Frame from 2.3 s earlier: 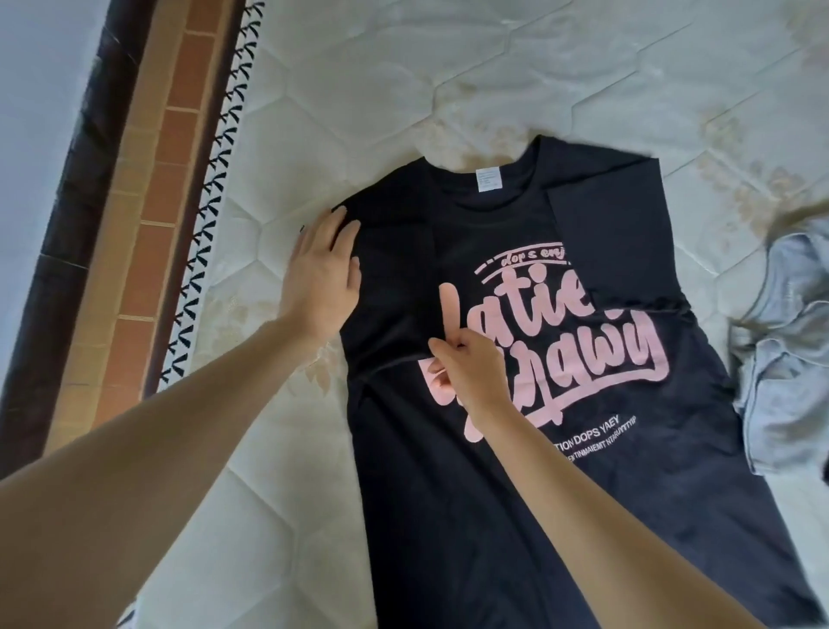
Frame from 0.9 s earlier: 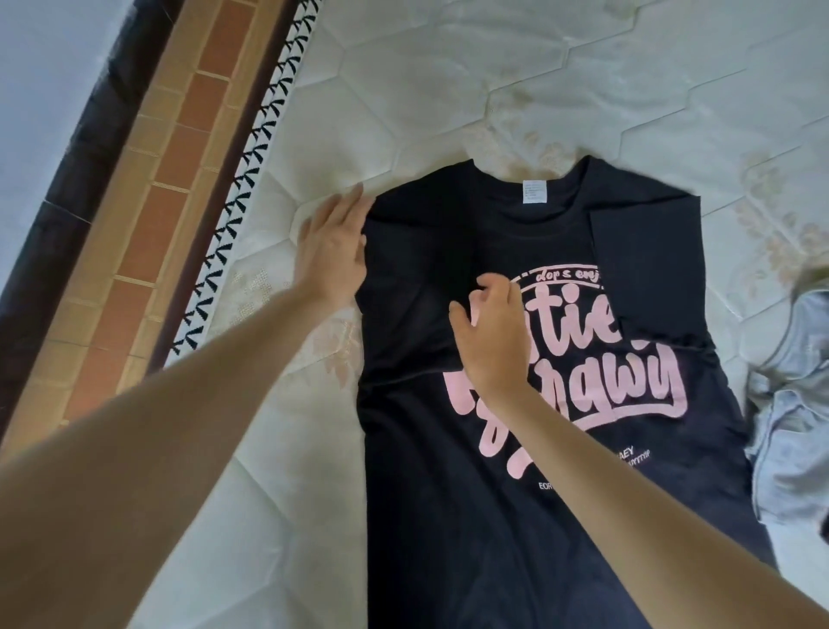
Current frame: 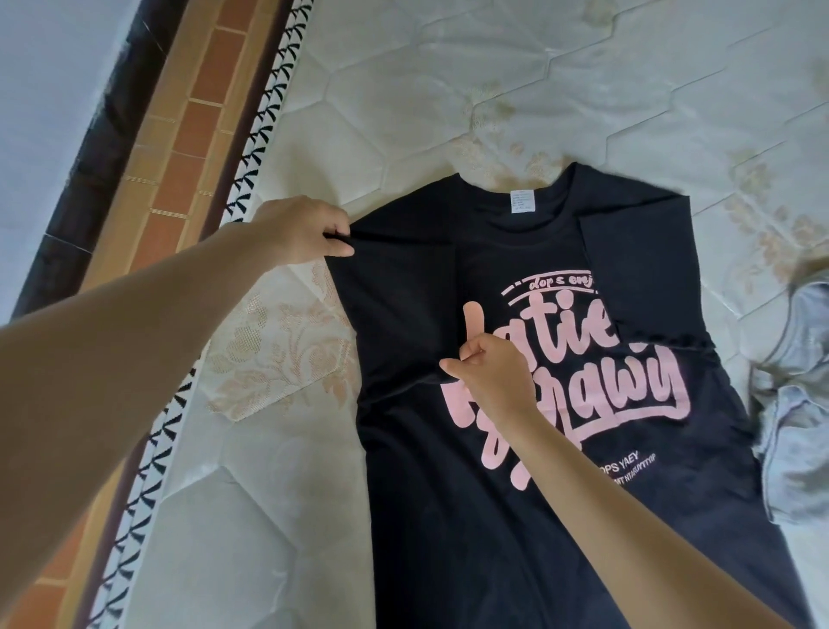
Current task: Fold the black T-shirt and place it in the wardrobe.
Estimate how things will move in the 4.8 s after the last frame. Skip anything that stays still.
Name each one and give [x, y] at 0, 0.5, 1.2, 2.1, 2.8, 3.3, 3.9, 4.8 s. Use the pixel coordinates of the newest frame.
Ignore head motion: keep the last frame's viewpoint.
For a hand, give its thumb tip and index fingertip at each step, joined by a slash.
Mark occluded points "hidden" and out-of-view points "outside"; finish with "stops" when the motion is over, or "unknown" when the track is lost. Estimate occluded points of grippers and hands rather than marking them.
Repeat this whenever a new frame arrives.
black T-shirt with pink lettering: [551, 396] [543, 404] [534, 411] [554, 456] [566, 460] [577, 467] [593, 413] [515, 302]
left hand: [352, 246]/[346, 237] [375, 316]/[387, 297] [439, 406]/[443, 356] outside/[510, 571] outside outside [362, 448]/[377, 457] [342, 164]/[331, 126]
right hand: [444, 356]/[457, 355] [433, 320]/[417, 297] [351, 296]/[332, 252] [549, 556]/[548, 491] outside outside [810, 431]/[798, 435] [668, 157]/[672, 118]

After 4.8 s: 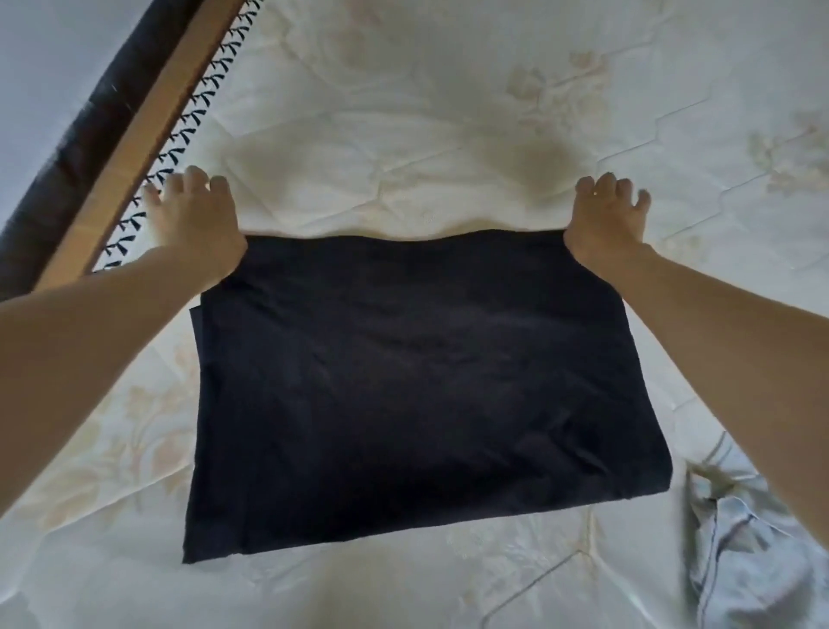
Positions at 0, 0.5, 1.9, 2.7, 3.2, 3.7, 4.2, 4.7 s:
black T-shirt with pink lettering: [421, 383] [418, 373] outside outside outside outside outside outside
left hand: [220, 232]/[214, 192] [419, 447]/[408, 383] outside [3, 625]/outside outside outside outside outside
right hand: [586, 230]/[589, 189] [435, 406]/[451, 354] outside [320, 590]/[345, 517] [74, 471]/[121, 441] [28, 472]/[51, 469] [73, 459]/[73, 460] [28, 546]/[42, 482]

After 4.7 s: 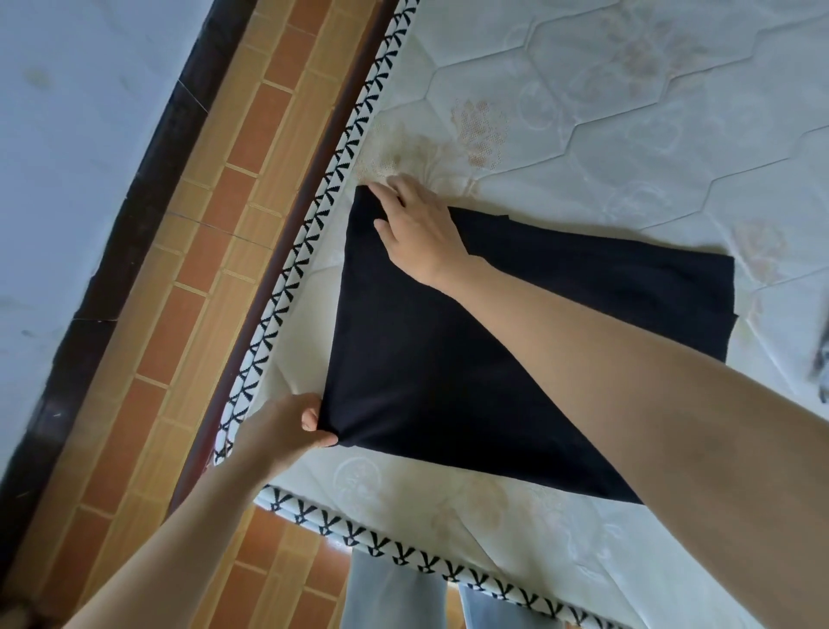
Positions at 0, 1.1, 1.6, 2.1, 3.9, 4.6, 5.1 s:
black T-shirt with pink lettering: [505, 370] [529, 353] [516, 350] [528, 358] [580, 397] [672, 319] hidden
left hand: [335, 433]/[323, 423] [364, 405]/[345, 357] [602, 409]/[611, 361] [678, 429]/[680, 381] [686, 369]/[711, 336] unknown
right hand: [381, 219]/[380, 183] [673, 456]/[699, 441] [689, 426]/[691, 440] [709, 447]/[701, 452] [677, 444]/[676, 449] outside unknown

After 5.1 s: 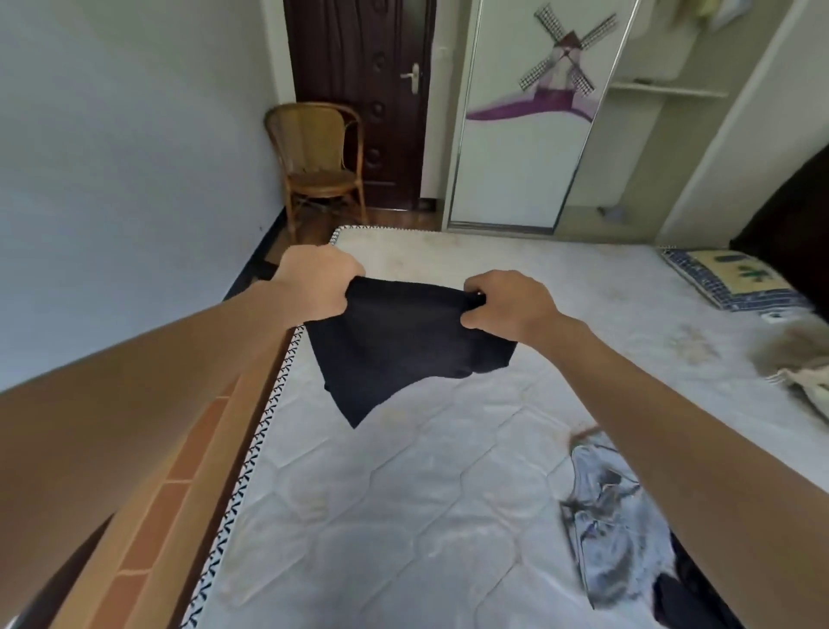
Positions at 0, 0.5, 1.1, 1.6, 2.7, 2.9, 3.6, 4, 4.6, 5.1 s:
black T-shirt with pink lettering: [402, 331] [413, 494] outside [414, 597] [410, 585] [410, 582] stops
left hand: [328, 294]/[349, 298] [347, 529]/[364, 524] outside [361, 567]/[364, 558] [353, 510]/[353, 503] [344, 522]/[351, 504] [404, 541]/[403, 511] [393, 522]/[384, 491] [354, 590]/[353, 558] outside/[409, 602]
right hand: [472, 316]/[473, 314] [484, 536]/[487, 527] outside [476, 585]/[475, 565] [462, 516]/[464, 521] [470, 506]/[463, 499] [426, 536]/[433, 506] [450, 525]/[465, 499] [483, 585]/[493, 555] outside/[427, 593]

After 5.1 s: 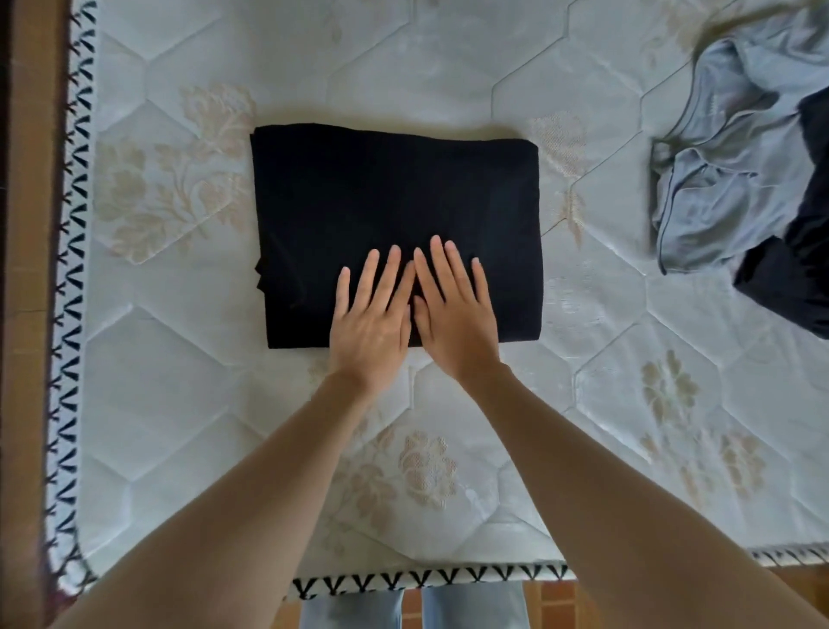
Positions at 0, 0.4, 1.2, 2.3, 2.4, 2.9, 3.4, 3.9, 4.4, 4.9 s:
left hand: [402, 308]/[401, 264] [328, 312]/[317, 269] [303, 210]/[295, 215] unknown
right hand: [425, 295]/[428, 254] [489, 312]/[492, 276] [503, 211]/[507, 219] unknown

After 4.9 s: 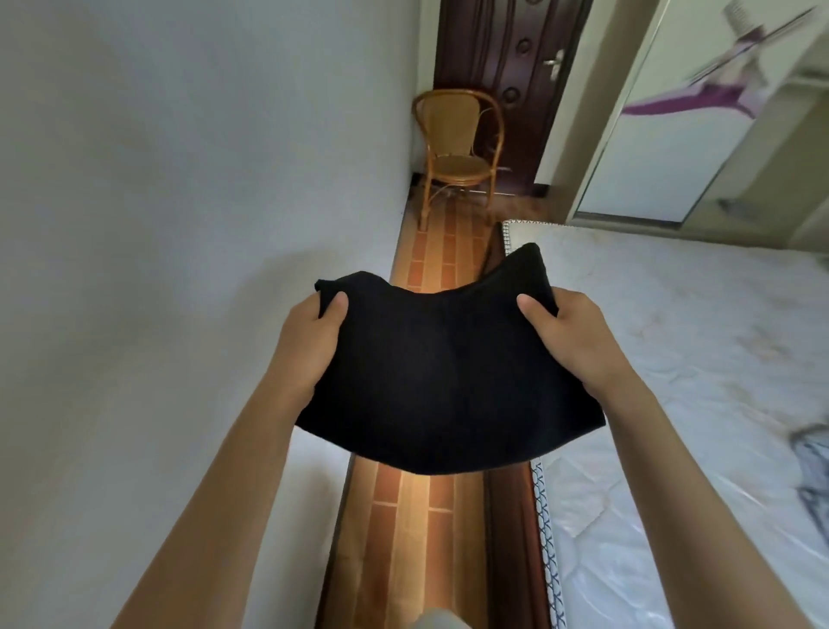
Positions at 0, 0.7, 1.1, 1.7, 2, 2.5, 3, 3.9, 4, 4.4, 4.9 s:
black T-shirt with pink lettering: [443, 374] [493, 218] [498, 174] [485, 120] [492, 108] [508, 81] [513, 73] [603, 67] [621, 65] [667, 67] [732, 61]
left hand: [340, 289]/[352, 287] [446, 152]/[449, 160] [458, 120]/[458, 126] [458, 77]/[459, 87] [466, 71]/[467, 81] [485, 49]/[486, 56] [499, 44]/[501, 51] [610, 36]/[611, 43] [628, 33]/[628, 41] [677, 36]/[677, 46] [744, 28]/[744, 36]
right hand: [521, 291]/[515, 310] [550, 178]/[546, 189] [542, 141]/[537, 153] [518, 99]/[515, 108] [520, 89]/[519, 95] [532, 67]/[532, 72] [536, 59]/[536, 72] [633, 61]/[628, 68] [652, 57]/[648, 65] [702, 61]/[697, 67] [770, 56]/[762, 62]

